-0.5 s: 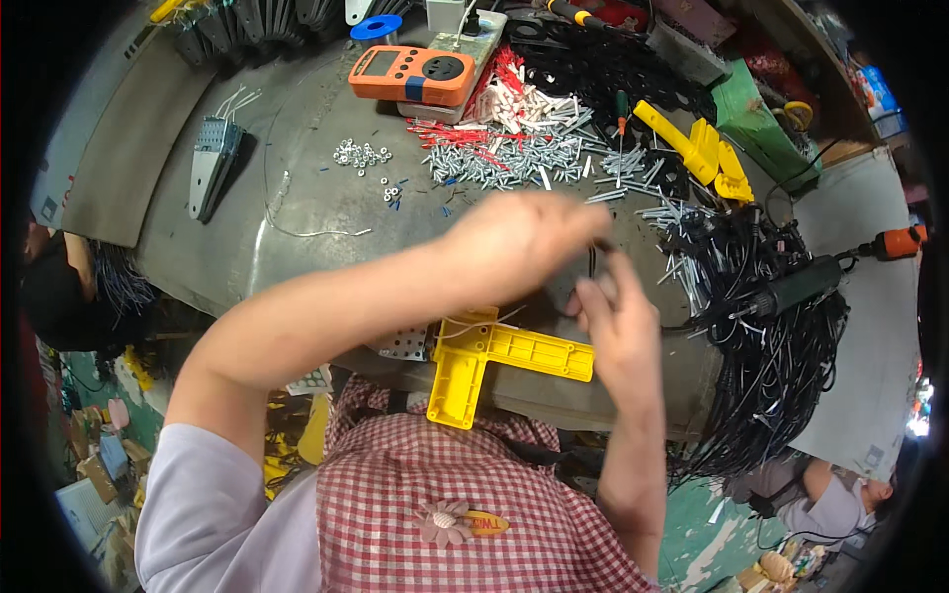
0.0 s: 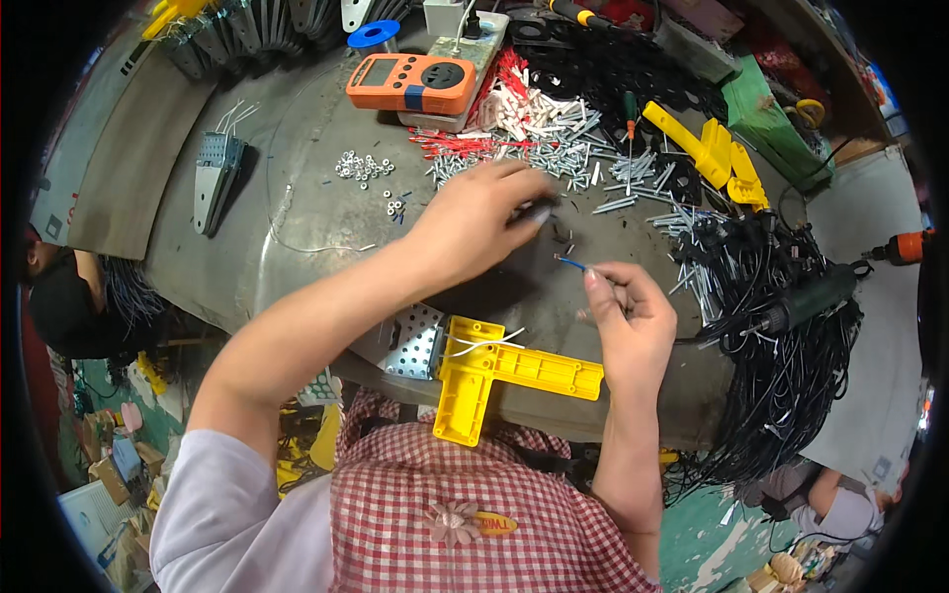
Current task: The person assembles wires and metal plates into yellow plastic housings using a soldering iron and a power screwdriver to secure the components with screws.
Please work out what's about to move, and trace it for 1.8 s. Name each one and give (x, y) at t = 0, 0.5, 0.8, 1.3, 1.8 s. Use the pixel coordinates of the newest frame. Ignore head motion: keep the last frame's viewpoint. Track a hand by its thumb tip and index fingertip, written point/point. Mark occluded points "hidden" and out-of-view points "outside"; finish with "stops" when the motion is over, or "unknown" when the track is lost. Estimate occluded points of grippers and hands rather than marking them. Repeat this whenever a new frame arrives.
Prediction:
black power cord with blue wire end: (581, 267) (557, 307) (562, 322) (553, 340) (561, 312)
left hand: (537, 223)/(545, 195) (515, 346)/(508, 321) (509, 331)/(509, 307) (498, 328)/(497, 303) (531, 309)/(556, 299)
right hand: (587, 278)/(585, 274) (555, 315)/(564, 296) (546, 316)/(556, 309) (528, 324)/(539, 316) (559, 324)/(581, 239)

